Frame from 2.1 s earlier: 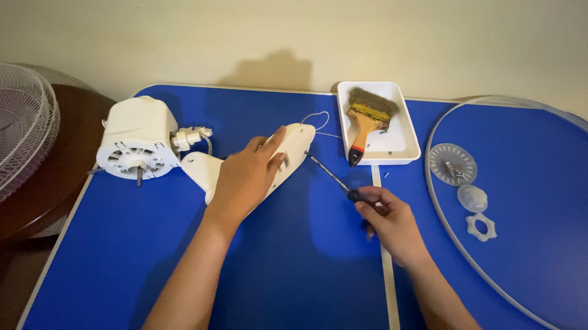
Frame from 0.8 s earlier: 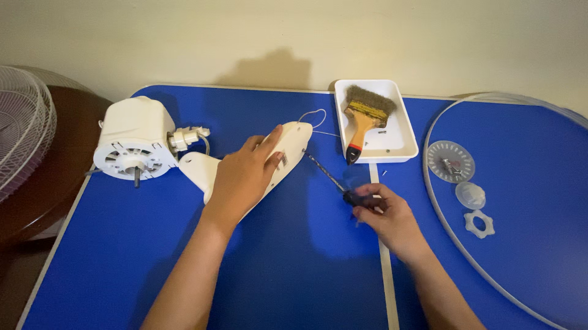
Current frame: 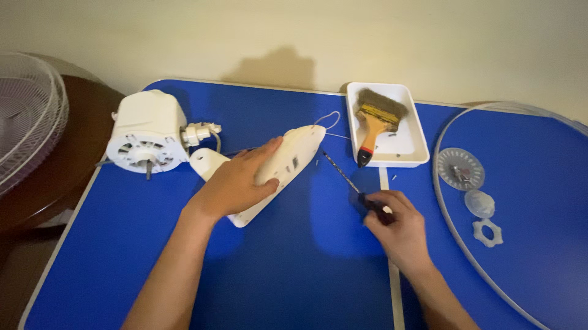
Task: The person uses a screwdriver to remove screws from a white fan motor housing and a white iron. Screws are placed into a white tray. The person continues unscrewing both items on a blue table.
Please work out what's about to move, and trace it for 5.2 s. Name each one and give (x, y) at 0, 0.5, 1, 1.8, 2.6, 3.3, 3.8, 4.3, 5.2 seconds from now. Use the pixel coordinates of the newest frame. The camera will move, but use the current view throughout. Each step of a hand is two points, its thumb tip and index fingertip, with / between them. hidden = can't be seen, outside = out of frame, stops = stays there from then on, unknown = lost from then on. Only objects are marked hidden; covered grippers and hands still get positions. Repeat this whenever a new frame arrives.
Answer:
black and red screwdriver: (360, 195) (339, 213) (337, 210) (335, 209) (333, 209) (331, 209) (336, 200) (334, 203) (333, 204)
left hand: (277, 180)/(279, 137) (277, 181)/(278, 138) (280, 176)/(278, 135) (275, 174)/(274, 137) (277, 172)/(273, 136) (275, 173)/(273, 136) (275, 174)/(272, 135) (272, 173)/(270, 136) (258, 169)/(268, 150)
right hand: (369, 214)/(368, 198) (357, 233)/(348, 212) (351, 228)/(343, 209) (350, 208)/(341, 225) (345, 212)/(339, 227) (339, 215)/(339, 231) (331, 209)/(350, 185) (342, 201)/(339, 221) (347, 201)/(336, 222)

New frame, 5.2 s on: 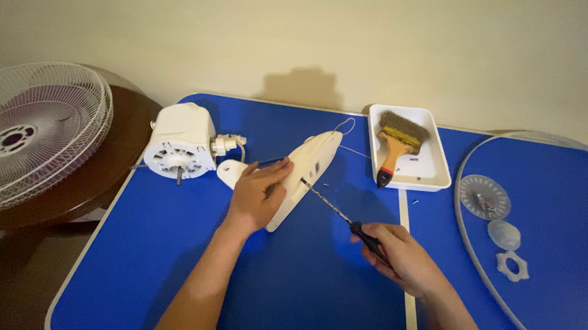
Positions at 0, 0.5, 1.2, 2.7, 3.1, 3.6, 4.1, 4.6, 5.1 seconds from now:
right hand: (366, 222)/(354, 241) (361, 229)/(360, 245) (360, 237)/(351, 252) (347, 230)/(357, 233) (350, 233)/(364, 242) (353, 233)/(366, 239) (349, 235)/(359, 237) (353, 235)/(359, 246) (353, 231)/(357, 224)

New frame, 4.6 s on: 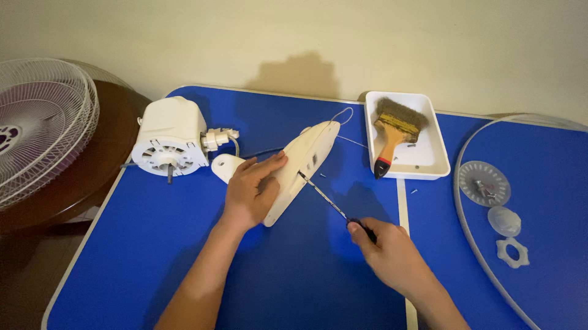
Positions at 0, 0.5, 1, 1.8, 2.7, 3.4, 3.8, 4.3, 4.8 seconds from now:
right hand: (349, 229)/(356, 240) (349, 225)/(354, 217) (350, 225)/(368, 207) (349, 223)/(367, 232) (346, 226)/(368, 232) (344, 221)/(353, 217) (346, 227)/(364, 216) (340, 224)/(345, 223) (355, 207)/(349, 192)

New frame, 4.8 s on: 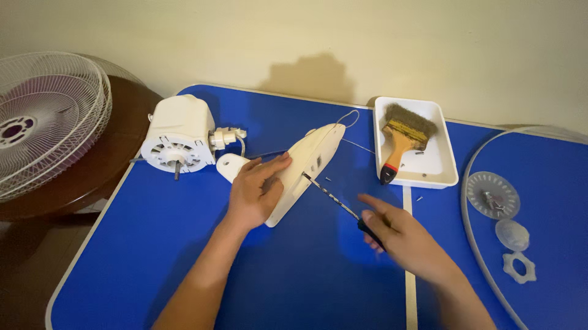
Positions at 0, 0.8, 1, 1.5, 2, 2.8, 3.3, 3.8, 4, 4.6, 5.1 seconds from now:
black and red screwdriver: (359, 220) (355, 217) (356, 220) (354, 225) (350, 223) (345, 227) (362, 235) (371, 230) (366, 237) (363, 247) (363, 247)
small silver screw: hidden hidden hidden (305, 176) (306, 177) (315, 172) (334, 186) (336, 197) stops
right hand: (361, 214)/(355, 198) (358, 213)/(360, 231) (356, 224)/(351, 201) (349, 229)/(351, 242) (344, 219)/(339, 228) (334, 219)/(338, 225) (353, 229)/(353, 233) (361, 219)/(359, 228) (351, 226)/(354, 233) (392, 204)/(397, 203) (420, 195)/(422, 193)

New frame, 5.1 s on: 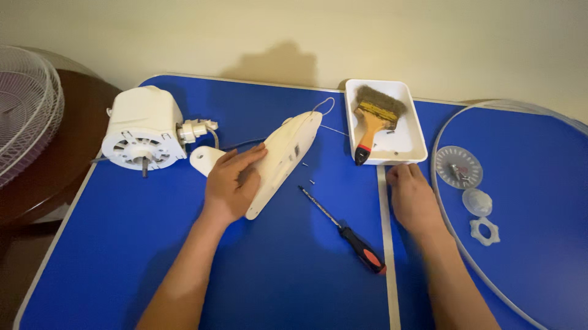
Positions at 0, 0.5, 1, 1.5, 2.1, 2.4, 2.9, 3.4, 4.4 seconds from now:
black and red screwdriver: (343, 229) (343, 229) (343, 229) (343, 229) (343, 229) (343, 229) (342, 228) (346, 212) (332, 207)
left hand: (253, 172)/(264, 153) (253, 172)/(264, 153) (254, 174)/(265, 154) (254, 173)/(264, 154) (253, 172)/(265, 151) (251, 171)/(263, 152) (272, 191)/(267, 155) (262, 177)/(261, 139) (257, 160)/(260, 131)
right hand: (391, 174)/(393, 172) (311, 183)/(313, 180) (306, 164)/(309, 165) (347, 128)/(345, 129) (359, 89)/(362, 92) (368, 84)/(368, 80) (341, 242)/(366, 226) (346, 224)/(353, 227) (335, 213)/(335, 215)

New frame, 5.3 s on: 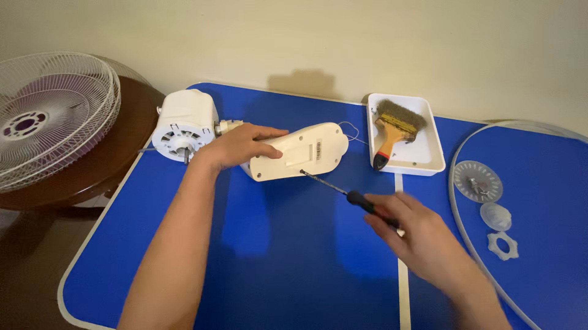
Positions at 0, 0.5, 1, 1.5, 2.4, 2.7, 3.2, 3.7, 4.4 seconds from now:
black and red screwdriver: (349, 194) (348, 193) (349, 190) (346, 194) (347, 181) (353, 177) (349, 169) (351, 161) (360, 161)
white iron-shaped fan base: (296, 153) (295, 152) (296, 158) (295, 160) (293, 149) (294, 147) (292, 140) stops
left hand: (278, 157)/(286, 134) (278, 155)/(285, 134) (279, 148)/(281, 138) (277, 193)/(280, 151) (277, 173)/(268, 130) (277, 173)/(267, 129) (277, 161)/(268, 119) stops
right hand: (370, 220)/(368, 199) (381, 192)/(368, 194) (384, 192)/(370, 196) (379, 193)/(367, 196) (377, 201)/(384, 178) (384, 183)/(391, 179) (390, 164)/(385, 141) (398, 151)/(407, 125) (413, 149)/(427, 129)

